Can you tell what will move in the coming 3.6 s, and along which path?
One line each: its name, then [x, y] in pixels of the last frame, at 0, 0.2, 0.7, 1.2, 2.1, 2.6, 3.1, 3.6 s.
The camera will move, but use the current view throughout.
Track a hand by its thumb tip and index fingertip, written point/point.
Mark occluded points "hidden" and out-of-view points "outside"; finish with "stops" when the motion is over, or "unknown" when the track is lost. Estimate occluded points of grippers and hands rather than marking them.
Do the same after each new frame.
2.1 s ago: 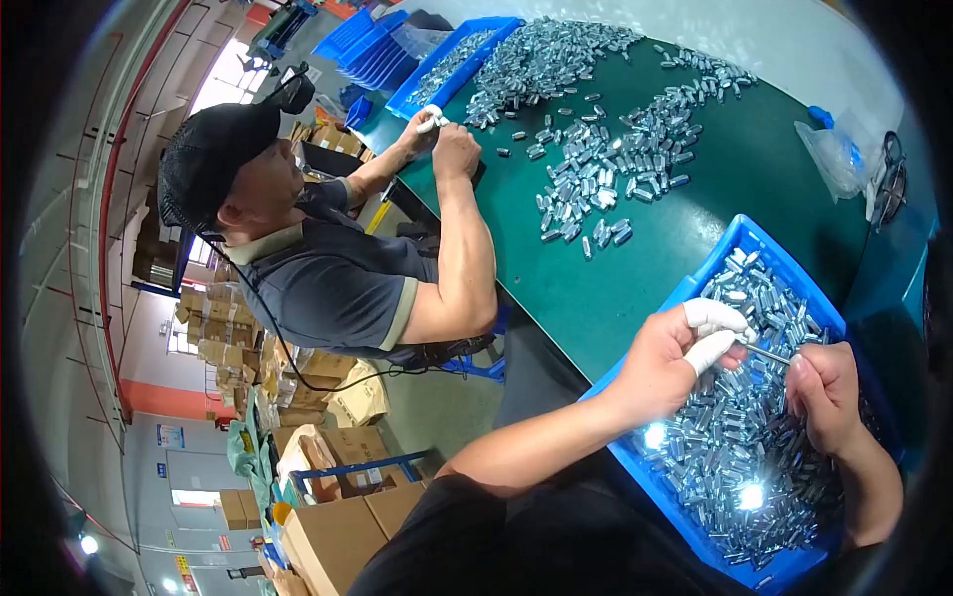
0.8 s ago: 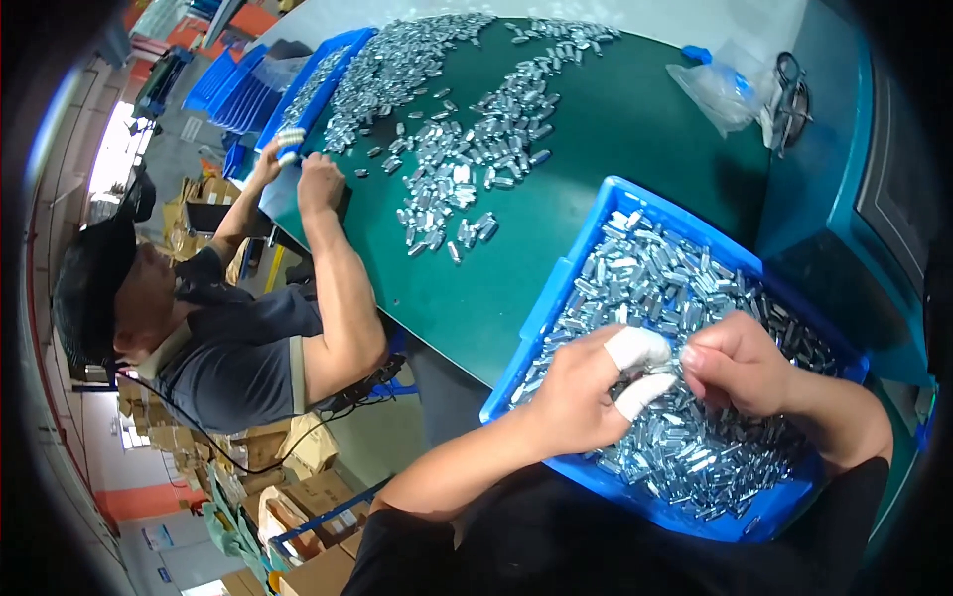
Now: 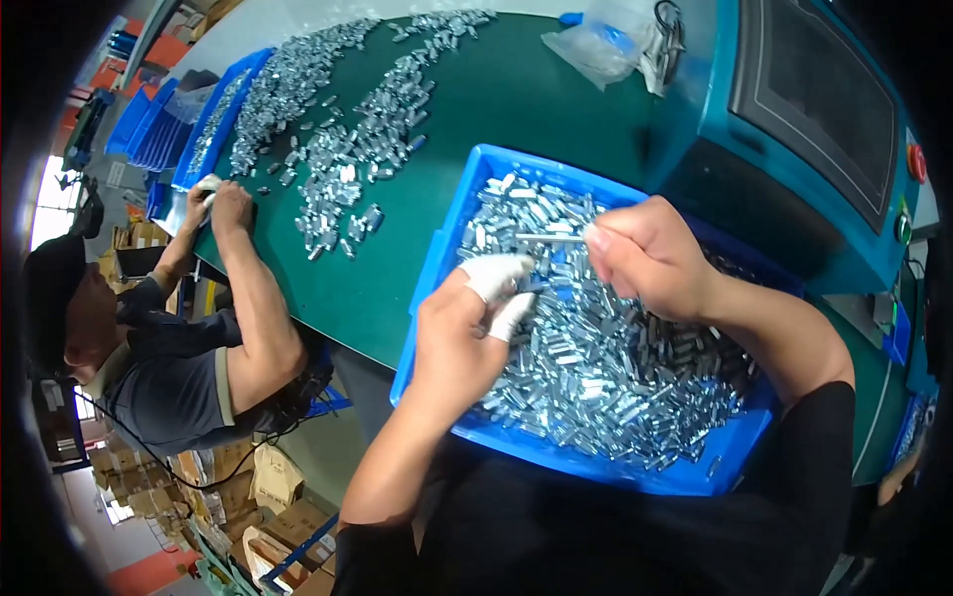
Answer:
thin metal gauge rod: [554, 238] [557, 251] [557, 271] [564, 276] [585, 306] [592, 311] [566, 243] [557, 270]
silver hex coupling nut: hidden hidden hidden [523, 285] [565, 315] [567, 323] hidden hidden
left hand: [525, 298]/[525, 262] [450, 289]/[450, 262] [352, 268]/[348, 252] [514, 274]/[529, 259] [563, 332]/[550, 315] [569, 333]/[563, 311] [532, 307]/[511, 267] [376, 227]/[381, 197]
right hand: [592, 235]/[618, 284] [598, 244]/[621, 286] [591, 260]/[617, 299] [597, 260]/[629, 298] [588, 299]/[621, 338] [594, 303]/[628, 338] [599, 232]/[625, 284] [596, 258]/[626, 306]

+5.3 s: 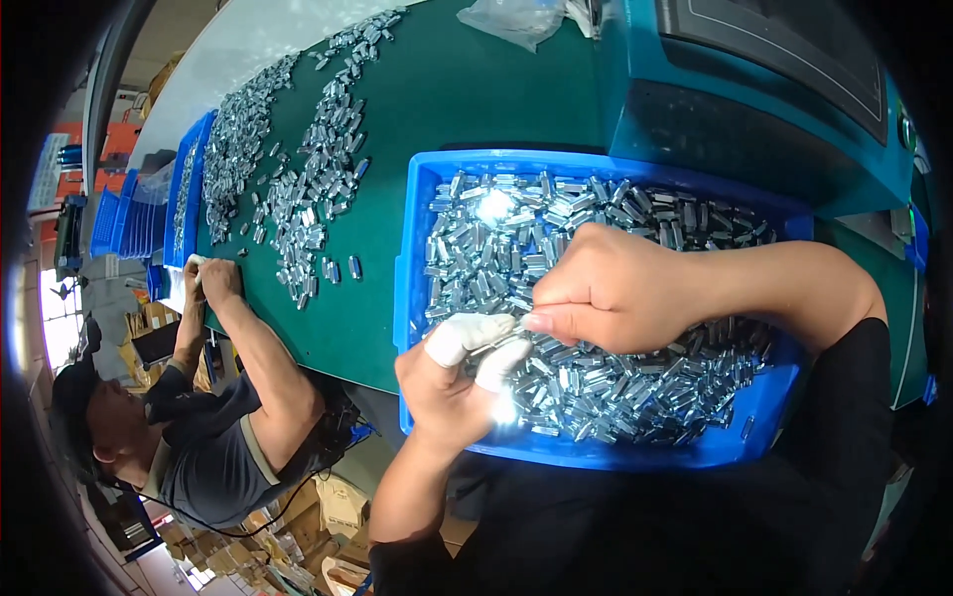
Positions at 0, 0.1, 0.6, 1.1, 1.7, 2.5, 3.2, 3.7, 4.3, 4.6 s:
thin metal gauge rod: [518, 325] [517, 319] [516, 321] [509, 314] [493, 233] [516, 282] [542, 331] [537, 325] [489, 241] [498, 261]
silver hex coupling nut: [499, 338] [498, 329] [498, 330] [476, 330] hidden hidden hidden hidden hidden hidden
silver hex coupling nut: hidden hidden hidden hidden hidden [469, 298] [524, 339] [524, 334] hidden hidden
left hand: [514, 335]/[501, 321] [506, 332]/[496, 320] [508, 332]/[491, 320] [477, 322]/[465, 314] [410, 305]/[399, 280] [460, 301]/[445, 281] [545, 342]/[520, 338] [529, 336]/[512, 321] [446, 315]/[431, 281] [339, 283]/[319, 270]
right hand: [537, 322]/[585, 326] [538, 313]/[587, 307] [539, 320]/[584, 307] [542, 301]/[594, 293] [540, 218]/[583, 259] [551, 269]/[600, 288] [553, 327]/[590, 336] [548, 320]/[591, 332] [536, 228]/[570, 264] [541, 254]/[584, 285]

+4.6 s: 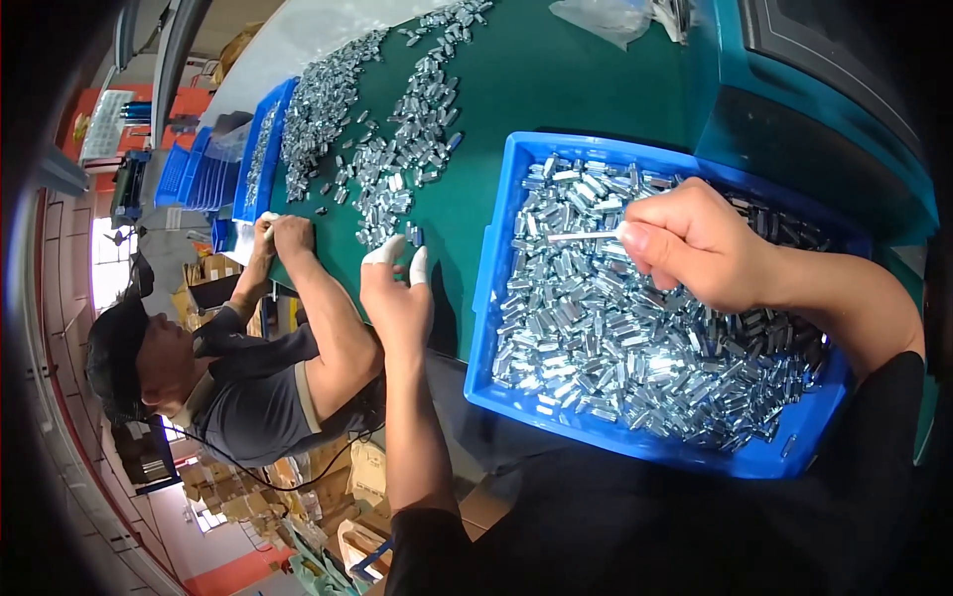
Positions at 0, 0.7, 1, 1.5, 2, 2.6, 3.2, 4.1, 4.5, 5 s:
thin metal gauge rod: [585, 235] [573, 276] [579, 262] [592, 303] [609, 318] [583, 207] [584, 255] [601, 312] [595, 306] [582, 230]
silver hex coupling nut: hidden [533, 286] [528, 275] [559, 309] [593, 328] hidden hidden hidden hidden hidden
left hand: [419, 246]/[401, 231] [520, 282]/[524, 257] [514, 283]/[508, 259] [558, 312]/[556, 296] [611, 335]/[597, 310] [561, 278]/[550, 239] [417, 236]/[404, 223] [585, 322]/[580, 285] [594, 324]/[579, 294] [554, 283]/[538, 238]
right hand: [626, 233]/[660, 269] [613, 263]/[657, 276] [620, 255]/[666, 273] [619, 304]/[654, 296] [622, 317]/[656, 340] [631, 210]/[658, 253] [628, 248]/[661, 280] [617, 314]/[646, 312] [611, 310]/[647, 337] [624, 222]/[658, 259]

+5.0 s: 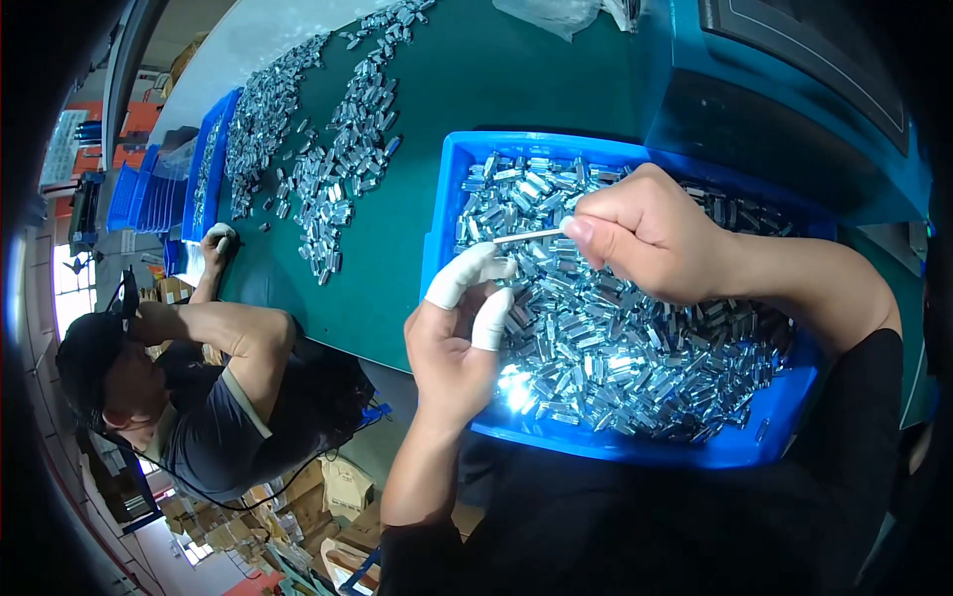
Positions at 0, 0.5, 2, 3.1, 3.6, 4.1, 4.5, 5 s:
thin metal gauge rod: [529, 235] [532, 252] [556, 308] [525, 212] [533, 251] [533, 253] [533, 255] [531, 284]
silver hex coupling nut: hidden hidden hidden hidden hidden [341, 262] [369, 262] [487, 297]
left hand: [503, 292]/[483, 246] [335, 276]/[317, 263] [556, 330]/[541, 314] [500, 275]/[488, 248] [343, 263]/[326, 257] [347, 273]/[336, 251] [367, 269]/[361, 264] [487, 302]/[484, 271]
right hand: [573, 225]/[612, 260] [578, 242]/[618, 274] [568, 315]/[613, 344] [574, 205]/[606, 248] [585, 244]/[626, 279] [581, 244]/[624, 279] [578, 242]/[620, 271] [576, 265]/[623, 281]

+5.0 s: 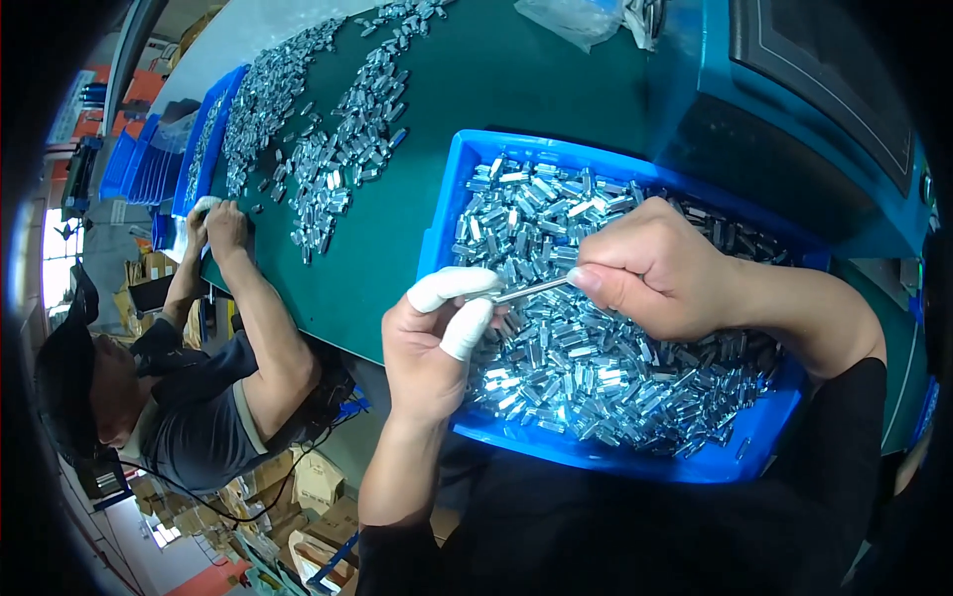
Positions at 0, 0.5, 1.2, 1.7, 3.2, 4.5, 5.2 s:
thin metal gauge rod: [533, 289] [546, 333] [537, 275] [542, 297] [538, 305] [537, 280] [536, 299]
silver hex coupling nut: [485, 298] [527, 338] [482, 288] hidden hidden hidden hidden
bunch of silver hex nuts: [359, 137] [359, 137] [359, 137] [359, 137] [378, 172] [369, 165] [369, 165]
silver hex coupling nut: hidden hidden hidden hidden hidden [422, 258] [502, 306]
left hand: [485, 304]/[485, 272] [529, 332]/[519, 322] [489, 300]/[483, 290] [325, 201]/[284, 196] [417, 175]/[415, 126] [411, 263]/[407, 245] [503, 309]/[498, 290]
right hand: [581, 274]/[624, 294] [564, 336]/[583, 327] [584, 281]/[596, 295] [588, 288]/[618, 310] [584, 299]/[620, 311] [584, 272]/[619, 297] [570, 302]/[602, 303]

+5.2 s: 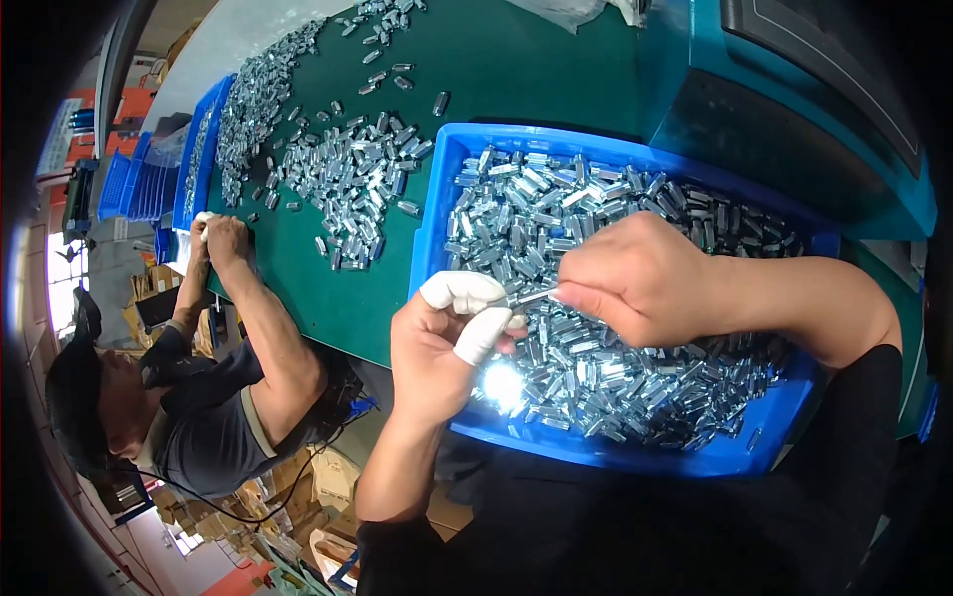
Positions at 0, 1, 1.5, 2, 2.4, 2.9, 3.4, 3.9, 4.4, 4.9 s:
thin metal gauge rod: [533, 295] [552, 327] [524, 251] [517, 251] [522, 263] [538, 290] [566, 331] [545, 267] [540, 279] [565, 260]
silver hex coupling nut: [499, 304] [536, 336] hidden hidden hidden hidden hidden hidden hidden hidden
silver hex coupling nut: hidden hidden hidden hidden [397, 227] [509, 302] [556, 341] [501, 274] hidden hidden
left hand: [500, 307]/[493, 287] [548, 338]/[532, 319] [394, 271]/[389, 240] [391, 230]/[393, 207] [399, 234]/[399, 212] [500, 305]/[506, 283] [573, 343]/[548, 331] [508, 309]/[492, 287] [360, 279]/[351, 266] [499, 298]/[494, 267]
right hand: [568, 296]/[602, 295] [572, 326]/[607, 339] [579, 245]/[611, 275] [572, 254]/[604, 276] [574, 263]/[605, 287] [570, 287]/[597, 293] [576, 331]/[622, 351] [590, 262]/[636, 287] [584, 261]/[627, 292] [611, 243]/[646, 291]

